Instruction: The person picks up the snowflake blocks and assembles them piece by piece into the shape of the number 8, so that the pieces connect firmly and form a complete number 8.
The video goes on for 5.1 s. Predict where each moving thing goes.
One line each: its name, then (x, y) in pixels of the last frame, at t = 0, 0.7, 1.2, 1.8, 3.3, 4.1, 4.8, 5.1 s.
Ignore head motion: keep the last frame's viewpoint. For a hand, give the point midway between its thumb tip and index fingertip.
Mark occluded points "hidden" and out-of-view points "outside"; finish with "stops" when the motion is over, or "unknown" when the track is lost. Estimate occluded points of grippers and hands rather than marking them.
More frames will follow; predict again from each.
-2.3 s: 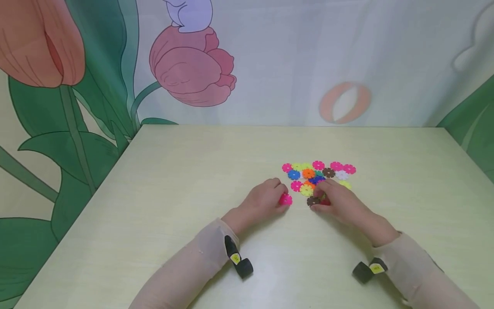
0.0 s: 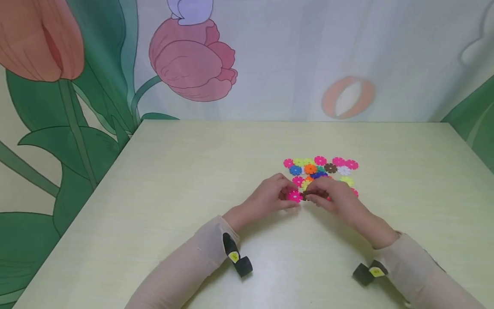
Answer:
brown snowflake block: (306, 196) (300, 196) (298, 191) (296, 190) (296, 192) (296, 188) stops
green snowflake block: hidden hidden hidden (340, 187) hidden (339, 176) (310, 188) (310, 190)
right hand: (302, 195) (302, 194) (314, 186) (327, 188) (332, 185) (335, 176) (307, 184) (305, 185)

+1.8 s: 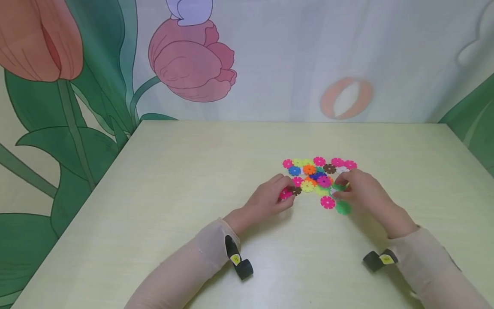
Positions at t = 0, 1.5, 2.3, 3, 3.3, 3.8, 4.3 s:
green snowflake block: (339, 187) hidden (338, 176) (310, 189) (309, 190) (305, 193) (302, 195)
left hand: (290, 191) (290, 192) (292, 190) (293, 187) (292, 187) (294, 189) (300, 194)
right hand: (326, 189) (331, 185) (334, 177) (306, 184) (304, 186) stops

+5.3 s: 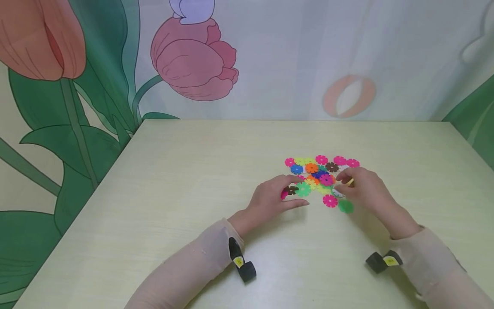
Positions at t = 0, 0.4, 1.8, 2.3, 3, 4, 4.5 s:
brown snowflake block: (293, 190) (294, 194) (290, 190) (286, 186) (289, 187) (283, 192) (281, 190)
green snowflake block: (303, 189) (305, 194) (300, 190) (296, 185) (299, 185) (288, 189) (285, 187)
white snowflake block: (338, 191) (338, 190) (321, 184) (310, 190) (310, 187) (299, 188) (297, 186)
right hand: (328, 184) (329, 190) (317, 188) (307, 193) (304, 190) (309, 191) (321, 194)

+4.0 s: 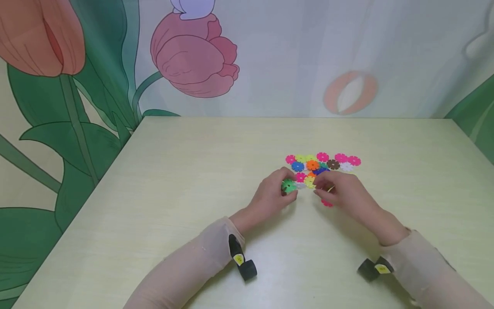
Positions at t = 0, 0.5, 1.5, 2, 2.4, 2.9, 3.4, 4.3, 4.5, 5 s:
brown snowflake block: (284, 190) (282, 187) hidden hidden hidden hidden (292, 187) (284, 182) stops
white snowflake block: (300, 185) (299, 184) (298, 183) (301, 185) (301, 187) (303, 187) (296, 192) (289, 186) stops
pink snowflake block: (327, 203) (327, 203) (324, 188) (314, 190) (312, 194) (314, 188) (306, 192) (298, 184) stops
left hand: (293, 183) (293, 182) (294, 182) (297, 184) (299, 187) (300, 184) (304, 189) (295, 182) stops
right hand: (310, 188) (323, 191) (317, 187) (307, 187) (305, 188) (308, 182) (304, 186) (309, 179) stops

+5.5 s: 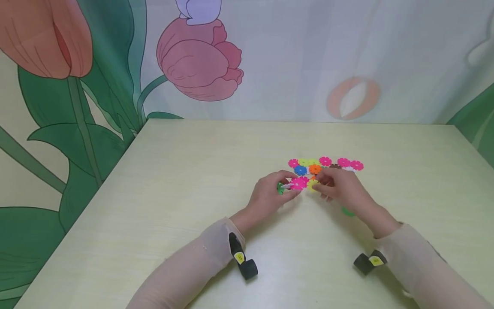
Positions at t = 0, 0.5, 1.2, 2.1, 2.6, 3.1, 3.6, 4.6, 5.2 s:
pink snowflake block: hidden hidden hidden (276, 213) (278, 228) stops
brown snowflake block: (283, 182) (282, 182) (282, 184) (280, 206) (278, 218) stops
pink snowflake block: (298, 184) (296, 183) (296, 184) (299, 182) (293, 190) (285, 187) stops
yellow snowflake block: (312, 184) (308, 188) (307, 187) (309, 182) (303, 188) (297, 184) stops
right hand: (309, 185) (306, 191) (305, 191) (304, 185) (301, 188) (312, 183) (322, 185) (333, 189) (325, 182)

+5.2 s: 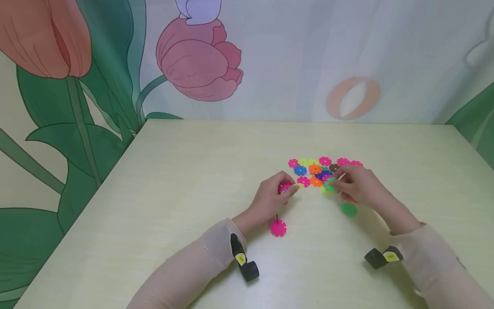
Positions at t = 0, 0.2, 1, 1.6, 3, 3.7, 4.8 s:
yellow snowflake block: (297, 185) (299, 186) (300, 189) (298, 187) (288, 187) stops
green snowflake block: (331, 185) (324, 184) (311, 189) (307, 188) (297, 185) (297, 184) (294, 182)
magenta snowflake block: (327, 178) (327, 178) (327, 178) (327, 178) (327, 178) (329, 177) (315, 179)
right hand: (325, 182) (318, 182) (307, 188) (303, 184) (317, 179) (321, 178) (313, 181)

